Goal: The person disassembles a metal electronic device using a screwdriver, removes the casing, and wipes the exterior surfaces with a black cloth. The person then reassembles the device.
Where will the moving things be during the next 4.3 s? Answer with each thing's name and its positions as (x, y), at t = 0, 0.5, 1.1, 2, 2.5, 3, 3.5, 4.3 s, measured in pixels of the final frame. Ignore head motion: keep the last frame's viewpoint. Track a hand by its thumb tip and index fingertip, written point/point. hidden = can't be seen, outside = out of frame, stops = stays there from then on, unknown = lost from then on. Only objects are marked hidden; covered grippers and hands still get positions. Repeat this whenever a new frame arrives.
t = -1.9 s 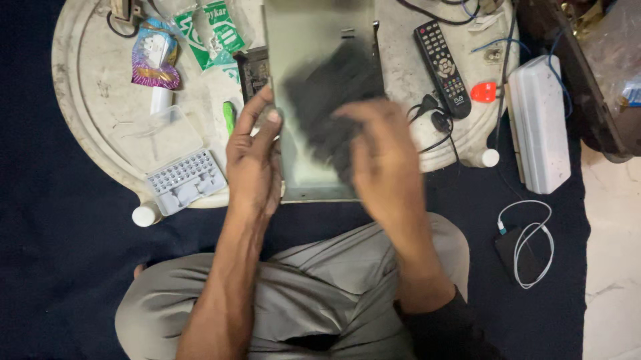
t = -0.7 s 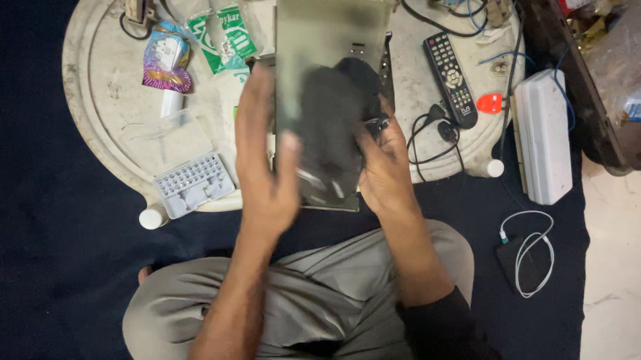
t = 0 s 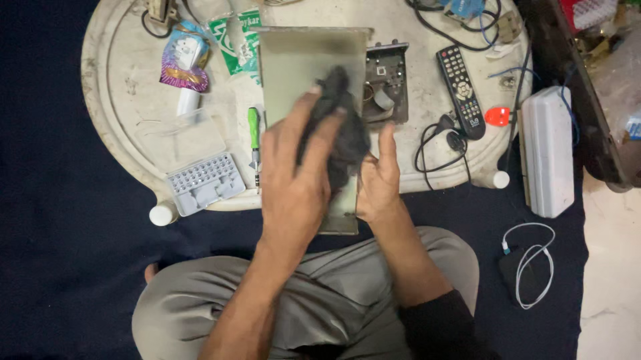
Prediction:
vented metal device cover: (314, 125) (342, 121) (305, 158) (331, 135) (325, 161) (309, 172) (311, 172) (327, 151)
black cloth: (335, 130) (361, 148) (303, 121) (348, 157) (320, 121) (315, 127) (328, 124) (309, 113)
left hand: (321, 148)/(334, 113) (347, 182)/(365, 145) (303, 151)/(302, 100) (338, 190)/(344, 151) (308, 152)/(321, 96) (307, 152)/(311, 109) (318, 146)/(326, 107) (310, 151)/(314, 108)
right hand: (388, 132)/(336, 122) (400, 118)/(355, 115) (354, 142)/(317, 143) (389, 120)/(355, 118) (388, 124)/(334, 121) (358, 144)/(320, 132) (357, 139)/(325, 125) (390, 132)/(346, 119)

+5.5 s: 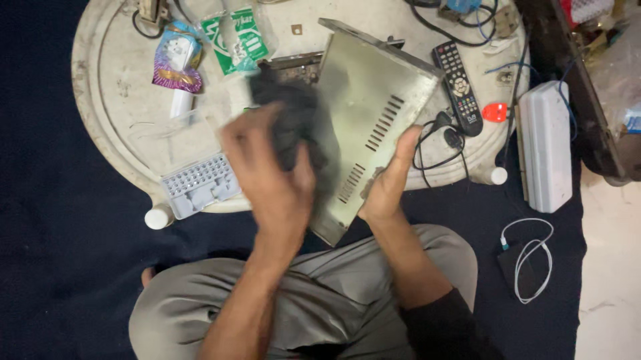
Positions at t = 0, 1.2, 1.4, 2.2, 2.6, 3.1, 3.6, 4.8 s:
vented metal device cover: (364, 132) (361, 118) (403, 97) (398, 106) (410, 108) (401, 106) (390, 106) (408, 116)
black cloth: (288, 118) (311, 125) (362, 162) (366, 179) (357, 193) (373, 174) (370, 172) (320, 184)
left hand: (305, 148)/(282, 105) (328, 159)/(303, 110) (369, 183)/(381, 144) (361, 196)/(379, 164) (354, 209)/(373, 187) (371, 174)/(385, 136) (370, 184)/(378, 155) (328, 175)/(344, 160)
right hand: (420, 133)/(376, 102) (416, 137)/(389, 98) (457, 130)/(381, 82) (458, 137)/(378, 80) (469, 131)/(389, 88) (466, 135)/(396, 71) (452, 146)/(382, 82) (472, 148)/(401, 77)

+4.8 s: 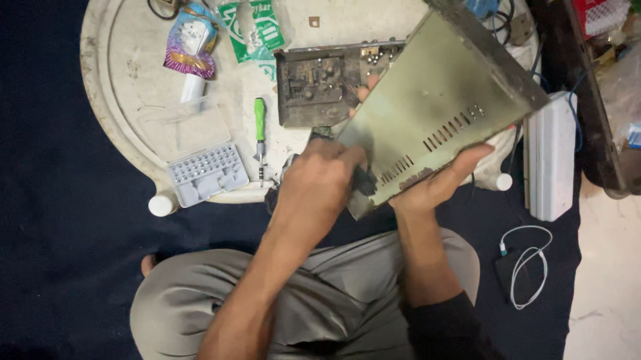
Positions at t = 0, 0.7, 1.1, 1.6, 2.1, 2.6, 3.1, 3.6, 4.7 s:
vented metal device cover: (429, 115) (439, 113) (441, 113) (427, 111) (440, 111) (373, 119) (338, 133) (358, 116) (339, 122)
black cloth: (330, 180) (345, 180) (335, 183) (327, 166) (284, 129) (332, 157) (311, 177) (316, 166) (283, 143)
left hand: (340, 171)/(357, 157) (362, 177)/(371, 145) (350, 175)/(351, 145) (337, 166)/(357, 146) (275, 125)/(268, 100) (324, 125)/(320, 86) (298, 132)/(298, 101) (292, 123)/(297, 96) (239, 104)/(256, 79)
right hand: (494, 152)/(423, 75) (504, 146)/(433, 73) (504, 160)/(438, 72) (488, 156)/(437, 93) (509, 156)/(436, 76) (397, 186)/(384, 123) (361, 193)/(351, 111) (378, 175)/(375, 102) (336, 182)/(388, 79)

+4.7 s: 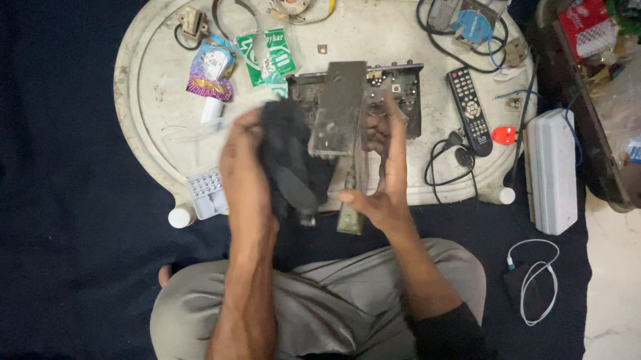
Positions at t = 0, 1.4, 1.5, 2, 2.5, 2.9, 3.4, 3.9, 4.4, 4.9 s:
vented metal device cover: (344, 140) (327, 123) (323, 141) (367, 106) (387, 97) (405, 90) (408, 102) (411, 119) (430, 139) (436, 146)
black cloth: (292, 160) (319, 135) (282, 101) (338, 133) (341, 142) (300, 127) (310, 147) (322, 167) (329, 172) (319, 178)
left hand: (255, 126)/(270, 105) (364, 153)/(383, 115) (338, 134)/(355, 96) (379, 172)/(397, 139) (382, 169)/(397, 130) (349, 167)/(364, 131) (291, 132)/(292, 111) (294, 130)/(310, 123) (306, 134)/(311, 127) (302, 141)/(305, 126)
right hand: (341, 194)/(387, 103) (369, 143)/(369, 114) (355, 147)/(354, 120) (403, 134)/(406, 102) (421, 125)/(426, 90) (437, 122)/(448, 86) (446, 122)/(456, 95) (441, 128)/(450, 105) (456, 135)/(481, 107) (456, 141)/(479, 114)

